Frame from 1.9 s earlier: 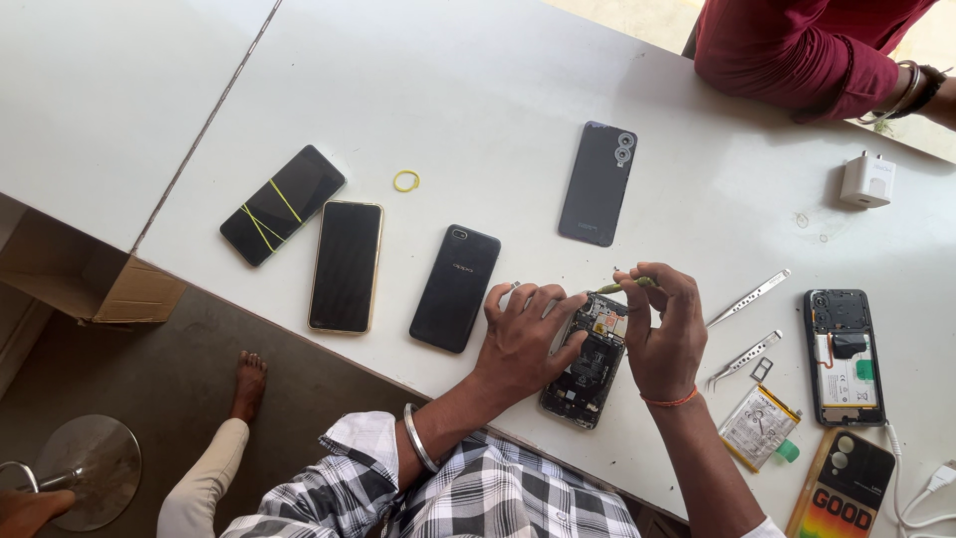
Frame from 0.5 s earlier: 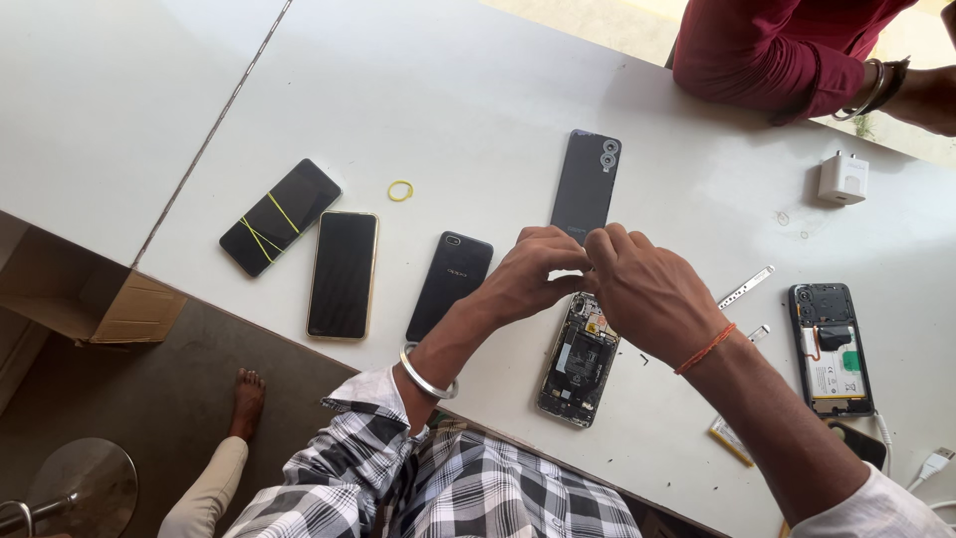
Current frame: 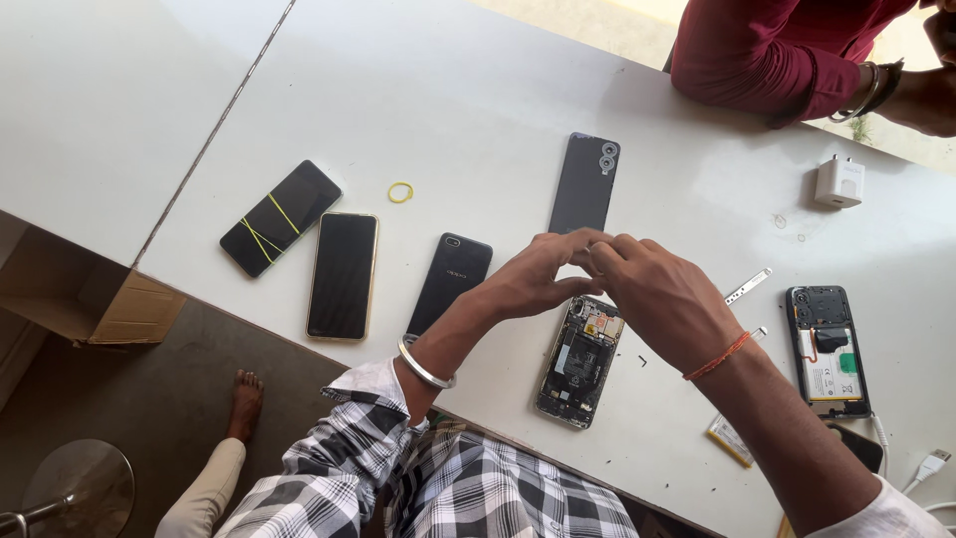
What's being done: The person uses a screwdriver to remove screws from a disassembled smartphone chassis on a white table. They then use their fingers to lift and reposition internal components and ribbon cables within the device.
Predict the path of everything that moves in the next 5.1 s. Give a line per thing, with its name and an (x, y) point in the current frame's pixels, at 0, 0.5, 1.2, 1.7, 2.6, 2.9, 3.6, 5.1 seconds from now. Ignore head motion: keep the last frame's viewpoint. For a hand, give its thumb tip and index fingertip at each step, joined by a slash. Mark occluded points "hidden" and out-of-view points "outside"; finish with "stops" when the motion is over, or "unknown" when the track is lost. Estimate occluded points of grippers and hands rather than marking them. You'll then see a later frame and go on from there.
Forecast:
yellow-green precision screwdriver: hidden hidden (705, 302) (682, 353) (696, 367) (707, 383) (710, 387) (718, 386)
left hand: (601, 288)/(608, 259) (594, 290)/(609, 257) (563, 312)/(563, 300) (591, 279)/(598, 257) (586, 303)/(596, 303) (585, 323)/(592, 297) (596, 332)/(605, 302) (581, 339)/(576, 280)
right hand: (598, 280)/(603, 258) (601, 282)/(614, 260) (737, 276)/(731, 290) (646, 339)/(646, 346) (718, 380)/(729, 369) (732, 394)/(743, 386) (737, 400)/(744, 389) (743, 389)/(749, 384)

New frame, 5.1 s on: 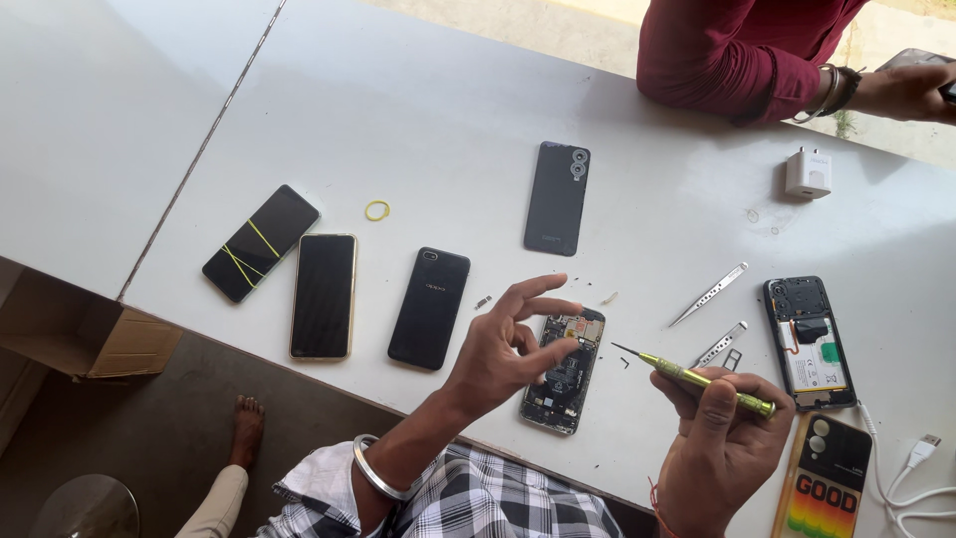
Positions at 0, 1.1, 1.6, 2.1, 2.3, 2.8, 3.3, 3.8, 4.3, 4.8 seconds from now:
yellow-green precision screwdriver: (702, 383) (613, 361) (613, 393) (614, 389) (666, 369) (680, 381) (678, 383) (681, 382) (666, 355) (655, 344)
left hand: (564, 344)/(556, 286) (534, 340)/(534, 330) (596, 376)/(598, 358) (578, 359)/(578, 349) (569, 345)/(576, 342) (568, 353)/(574, 351) (570, 358)/(575, 354) (569, 373)/(566, 329) (580, 396)/(580, 341) (593, 395)/(587, 333)
right hand: (725, 384)/(733, 379) (604, 360)/(605, 349) (614, 369)/(594, 368) (630, 379)/(605, 352) (683, 377)/(687, 354) (694, 389)/(743, 373) (690, 388)/(737, 372) (695, 387)/(740, 371) (664, 358)/(704, 334) (653, 347)/(686, 320)

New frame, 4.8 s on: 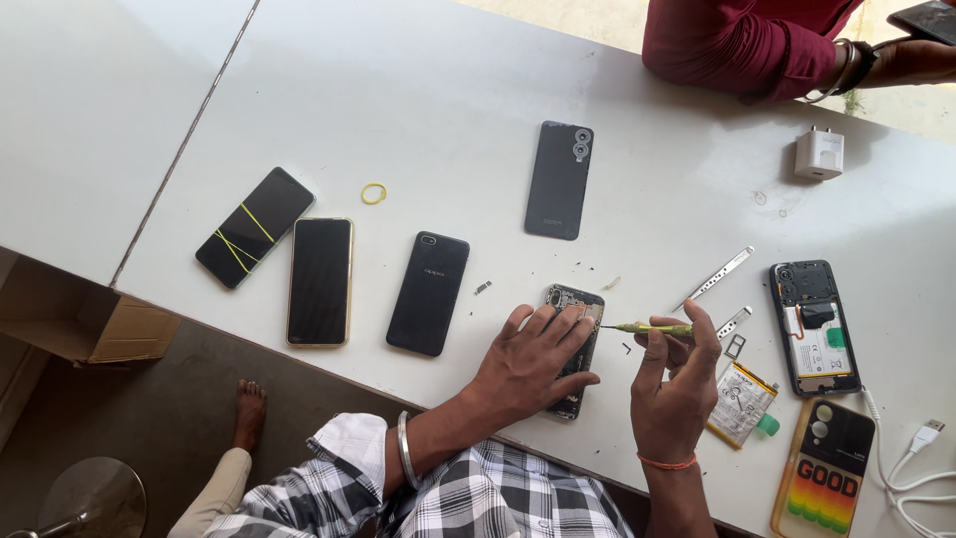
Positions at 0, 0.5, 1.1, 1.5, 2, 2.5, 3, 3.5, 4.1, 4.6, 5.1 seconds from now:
yellow-green precision screwdriver: (657, 329) (653, 326) (668, 335) (659, 329) (656, 326) (629, 320) stops
left hand: (594, 380)/(588, 319) (594, 383)/(586, 319) (581, 361)/(578, 317) stops
right hand: (655, 333)/(689, 305) (651, 330)/(685, 299) (672, 336)/(711, 311) (661, 331)/(697, 306) (653, 329)/(687, 302) (611, 323)/(638, 326) (609, 326)/(644, 319) (640, 322)/(620, 293) (620, 331)/(626, 308) (638, 321)/(626, 303) (620, 338)/(628, 316)

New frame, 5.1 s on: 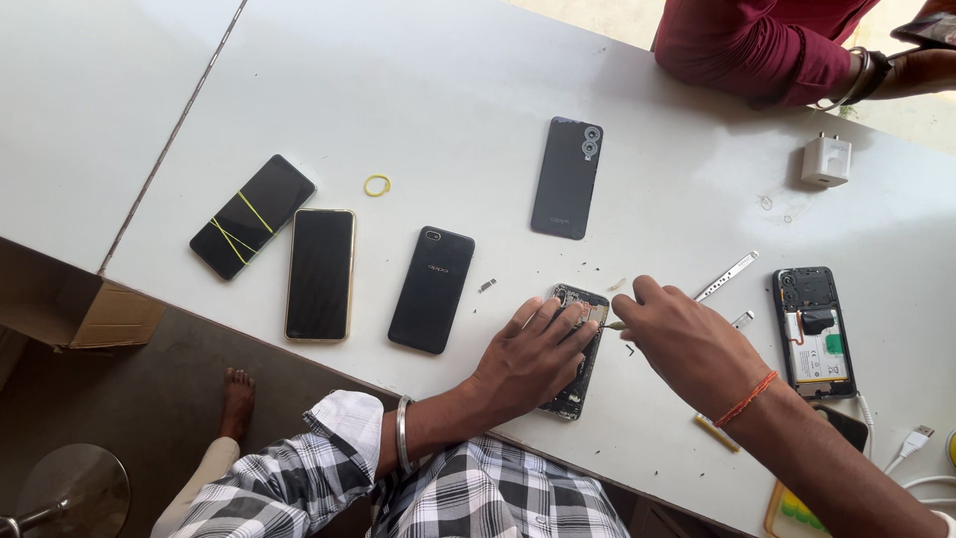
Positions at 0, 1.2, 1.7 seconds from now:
yellow-green precision screwdriver: (623, 324) (663, 341) (612, 333)
right hand: (621, 338)/(629, 316) (629, 342)/(637, 345) (599, 326)/(610, 332)

